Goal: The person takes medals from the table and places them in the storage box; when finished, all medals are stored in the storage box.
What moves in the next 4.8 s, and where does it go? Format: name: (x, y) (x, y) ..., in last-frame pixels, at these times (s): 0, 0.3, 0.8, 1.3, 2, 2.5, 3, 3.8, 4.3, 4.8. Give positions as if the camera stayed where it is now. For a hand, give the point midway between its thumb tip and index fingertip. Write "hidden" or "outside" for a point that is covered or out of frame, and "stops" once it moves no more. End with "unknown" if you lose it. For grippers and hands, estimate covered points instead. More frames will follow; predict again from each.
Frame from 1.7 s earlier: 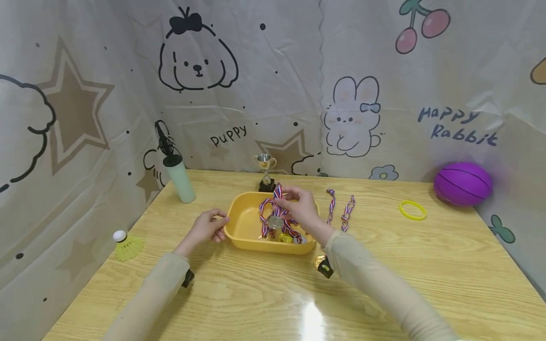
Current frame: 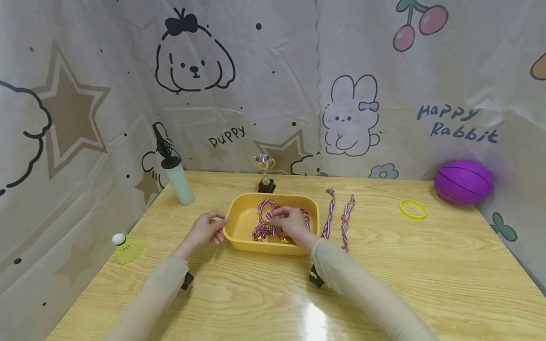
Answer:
right hand: (270, 216) (270, 214) (273, 212) (305, 198) (347, 221) (344, 231) (340, 235) (341, 239) (342, 235) (345, 232)

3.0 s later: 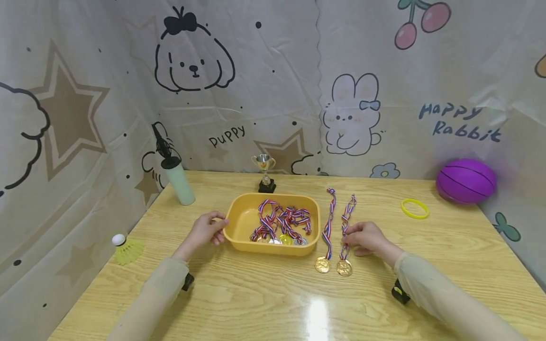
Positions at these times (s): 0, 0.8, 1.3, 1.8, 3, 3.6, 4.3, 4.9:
bronze medal with striped ribbon: (344, 268) (344, 268) (344, 268) (347, 264) (347, 264) (345, 254) (335, 234) (305, 221)
right hand: (341, 236) (341, 239) (343, 235) (346, 233) (347, 232) (344, 227) (335, 207) (311, 190)

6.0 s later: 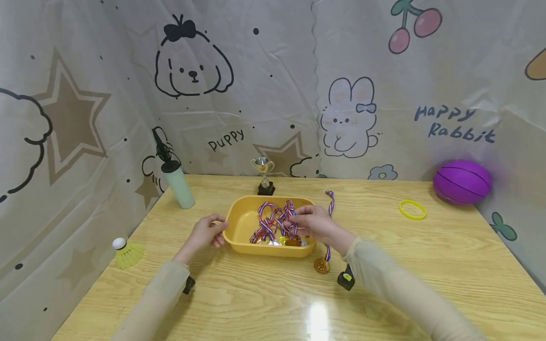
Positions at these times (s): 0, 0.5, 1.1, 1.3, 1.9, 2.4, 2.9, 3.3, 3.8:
right hand: (290, 215) (290, 215) (289, 213) (288, 212) (287, 213) (299, 207) (322, 207) (328, 225) (325, 230)

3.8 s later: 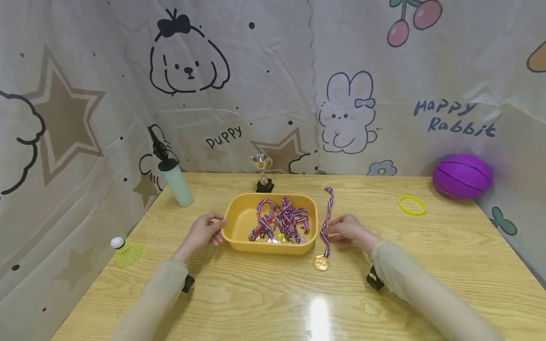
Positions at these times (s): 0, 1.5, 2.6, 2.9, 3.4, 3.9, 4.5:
bronze medal with striped ribbon: (321, 262) (321, 262) (323, 257) (323, 258) (330, 253) (334, 245) (322, 230)
right hand: (324, 227) (322, 233) (322, 226) (323, 226) (324, 222) (327, 213) (314, 195)

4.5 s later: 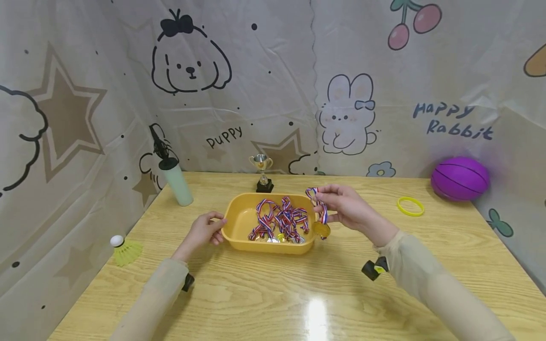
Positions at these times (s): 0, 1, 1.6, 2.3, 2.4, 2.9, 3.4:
bronze medal with striped ribbon: (322, 229) (272, 226) (274, 237) (277, 239) stops
right hand: (314, 195) (269, 194) (271, 206) (273, 211) (273, 211) (276, 212) (296, 219)

